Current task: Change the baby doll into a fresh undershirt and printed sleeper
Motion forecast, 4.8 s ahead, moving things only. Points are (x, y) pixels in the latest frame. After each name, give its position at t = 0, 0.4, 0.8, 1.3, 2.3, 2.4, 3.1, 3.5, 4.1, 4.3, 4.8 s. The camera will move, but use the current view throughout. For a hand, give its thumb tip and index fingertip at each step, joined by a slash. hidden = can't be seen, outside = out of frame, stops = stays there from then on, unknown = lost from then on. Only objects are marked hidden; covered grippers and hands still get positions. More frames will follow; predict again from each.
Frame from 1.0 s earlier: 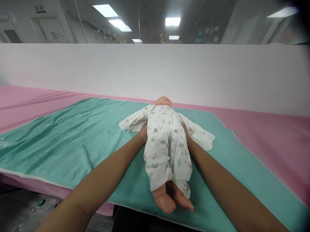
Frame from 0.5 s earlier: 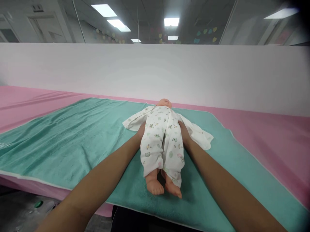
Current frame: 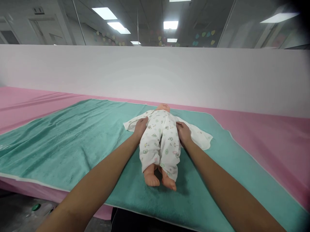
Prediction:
left hand: (149, 117)/(149, 120) (148, 121)/(147, 123) (143, 122)/(144, 121) (145, 126)/(143, 124) (144, 161)/(143, 164) (145, 168)/(144, 168) (145, 166)/(148, 163) (139, 182)/(147, 174) (146, 184)/(151, 179) (140, 195)/(154, 185) (148, 185)/(153, 184)
right hand: (177, 125)/(175, 123) (161, 111)/(162, 113) (158, 112)/(160, 112) (162, 129)/(164, 118) (157, 171)/(158, 169) (157, 168)/(158, 169) (154, 173)/(153, 166) (158, 182)/(160, 181) (161, 192)/(166, 188) (162, 196)/(166, 195) (157, 155)/(164, 161)

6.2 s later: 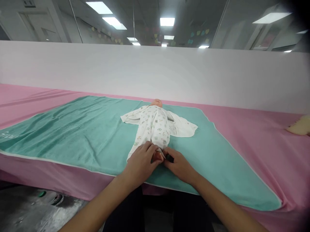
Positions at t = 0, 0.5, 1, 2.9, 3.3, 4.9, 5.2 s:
white printed baby pants: (153, 132) (151, 136) (149, 134) (165, 138) (165, 139) (162, 148) (162, 148)
white printed baby shirt: (166, 118) (166, 118) (166, 118) (164, 115) (163, 115) (155, 116) (160, 118)
left hand: (159, 160)/(160, 151) (155, 161)/(162, 157) (156, 162)/(159, 161) (146, 129)/(147, 132) (140, 131)/(146, 134) (146, 117)/(152, 117) (149, 120)/(150, 119)
right hand: (164, 160)/(166, 161) (171, 173)/(172, 174) (168, 177)/(167, 179) unknown

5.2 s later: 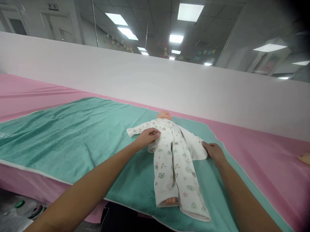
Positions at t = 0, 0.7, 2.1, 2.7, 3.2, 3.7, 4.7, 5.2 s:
left hand: (160, 135)/(161, 134) (169, 140)/(169, 143) (164, 119)/(162, 119) (169, 117)/(167, 118) (169, 118)/(169, 119) (169, 120)/(169, 121) (172, 120)/(168, 120) (168, 122)/(168, 120)
right hand: (202, 142)/(208, 149) (205, 134)/(203, 138) (180, 139)/(177, 141) (178, 123)/(179, 130) (175, 117)/(174, 122) (173, 118)/(171, 120) (170, 121)/(169, 121) (170, 122)/(170, 122)

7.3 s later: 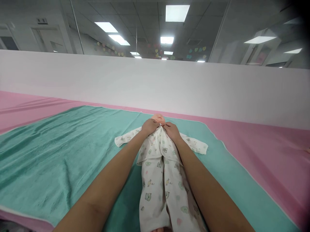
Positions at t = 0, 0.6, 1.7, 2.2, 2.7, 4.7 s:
left hand: (158, 125)/(154, 128) (157, 125)/(154, 127) (158, 123)/(160, 126) (156, 128)/(159, 126) (159, 129)/(160, 130) unknown
right hand: (165, 126)/(161, 127) (166, 127)/(161, 127) (166, 129)/(159, 128) (163, 128)/(162, 128) (163, 130)/(164, 132) (160, 132)/(161, 131)

